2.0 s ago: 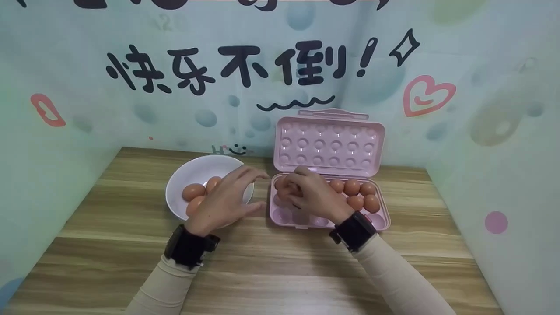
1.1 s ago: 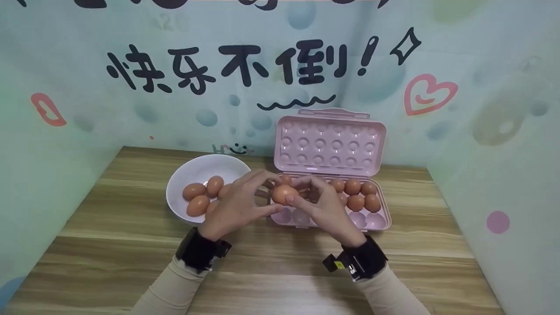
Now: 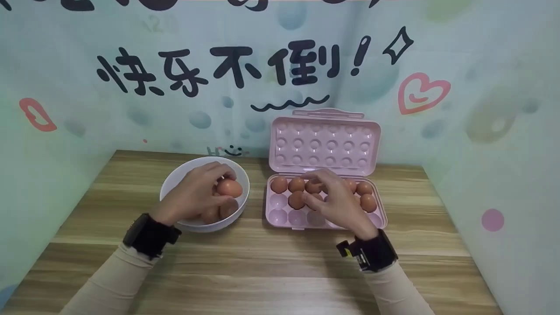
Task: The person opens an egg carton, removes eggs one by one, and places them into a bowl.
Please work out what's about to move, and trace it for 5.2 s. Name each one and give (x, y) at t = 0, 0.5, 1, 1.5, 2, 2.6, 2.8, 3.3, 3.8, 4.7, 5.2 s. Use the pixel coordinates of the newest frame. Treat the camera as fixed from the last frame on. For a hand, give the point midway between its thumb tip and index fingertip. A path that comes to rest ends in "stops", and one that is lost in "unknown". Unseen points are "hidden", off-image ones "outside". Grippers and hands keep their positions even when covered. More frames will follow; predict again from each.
brown egg: (229, 189) (205, 191) (204, 195) stops
brown egg: (297, 200) (297, 200) (297, 200) (297, 200) (297, 200) (297, 200) (297, 200) (295, 202) (296, 200) (282, 197) (278, 198)
left hand: (231, 183) (206, 188) (212, 184) (211, 191) (227, 181) (266, 191) (272, 194) (273, 199) (276, 197) (279, 191) (278, 191)
right hand: (299, 182) (299, 185) (299, 186) (299, 187) (301, 188) (296, 192) (298, 194) (292, 202) (293, 199) (285, 189) (283, 189)

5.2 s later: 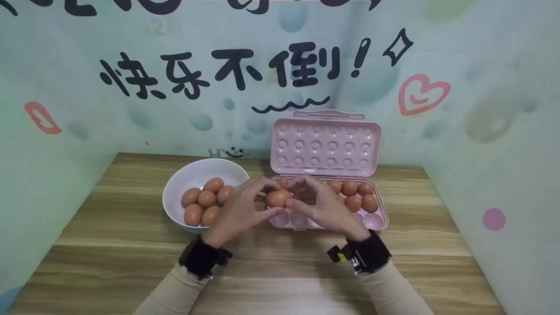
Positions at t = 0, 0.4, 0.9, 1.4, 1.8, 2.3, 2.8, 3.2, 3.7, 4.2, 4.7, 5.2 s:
brown egg: (279, 199) (248, 183) (223, 190) (217, 195) (217, 197) (217, 198) stops
left hand: (280, 192) (250, 177) (225, 185) (219, 192) (219, 193) (224, 191) (222, 186) (223, 190) (237, 187) (274, 191) (284, 199) (288, 192)
right hand: (285, 190) (311, 182) (325, 178) (326, 179) (324, 181) (321, 183) (319, 184) (319, 185) (313, 191) (314, 201) (312, 203) (315, 186)

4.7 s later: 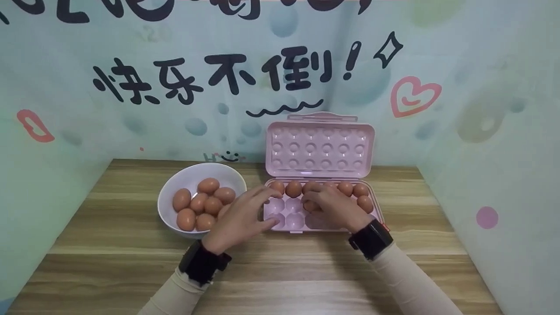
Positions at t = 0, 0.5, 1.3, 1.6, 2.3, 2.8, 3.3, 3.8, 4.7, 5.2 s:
brown egg: (310, 203) (314, 195) (301, 206) (290, 201) (234, 191) (234, 195) (231, 202) stops
left hand: (279, 201) (284, 195) (303, 201) (292, 195) (237, 186) (235, 191) (233, 194) (253, 185) (282, 203) (283, 206)
right hand: (307, 206) (310, 188) (304, 197) (307, 192) (331, 182) (331, 185) (331, 186) (328, 192) (325, 204) (327, 209)

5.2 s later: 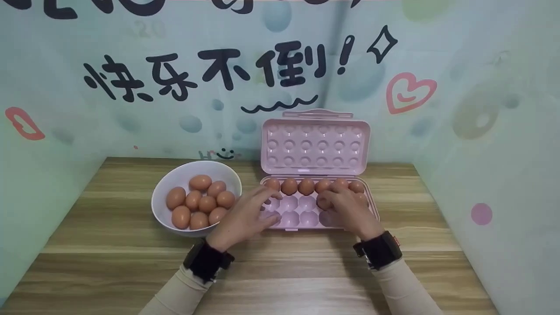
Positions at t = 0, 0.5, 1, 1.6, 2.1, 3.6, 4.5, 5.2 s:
brown egg: (325, 201) (320, 191) (304, 196) (294, 206) (265, 189) (167, 202) hidden (167, 208)
left hand: (279, 202) (281, 194) (288, 196) (294, 201) (265, 184) (169, 195) (201, 187) (261, 198)
right hand: (323, 205) (318, 186) (304, 188) (296, 200) (311, 186) (330, 183) (338, 187) (339, 200)

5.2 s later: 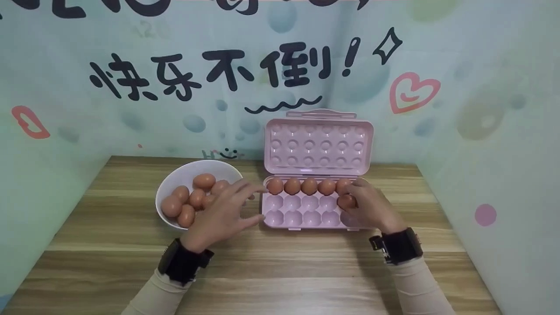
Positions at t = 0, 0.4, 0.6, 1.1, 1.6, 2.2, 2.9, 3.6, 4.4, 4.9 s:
brown egg: (346, 202) (345, 202) (345, 203) (330, 190) (301, 200) (293, 205) (231, 174) (190, 180) stops
left hand: (264, 198) (274, 206) (275, 207) (287, 198) (294, 196) (292, 198) (233, 169) (191, 175) (193, 171) (230, 172)
right hand: (342, 201) (348, 204) (348, 203) (325, 181) (304, 192) (301, 195) (336, 181) (344, 180) (349, 181) (355, 186)

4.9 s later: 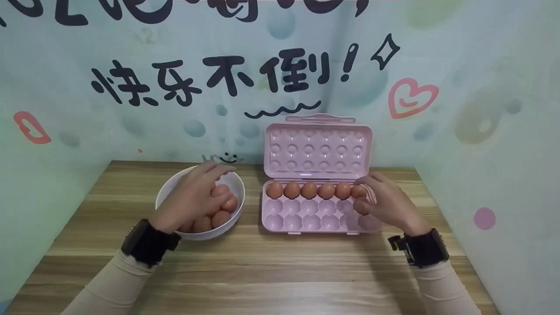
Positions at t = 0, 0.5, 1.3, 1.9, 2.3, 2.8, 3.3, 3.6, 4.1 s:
brown egg: (361, 207) (361, 207) (359, 205) (362, 204) (359, 193) (330, 195) (310, 210) (303, 215) (290, 205)
left hand: (231, 176) (262, 194) (277, 207) (277, 206) (278, 202) (287, 199) (298, 206) (304, 209) (290, 199)
right hand: (355, 189) (355, 196) (358, 205) (358, 200) (355, 189) (328, 188) (312, 201) (308, 208) (316, 197)

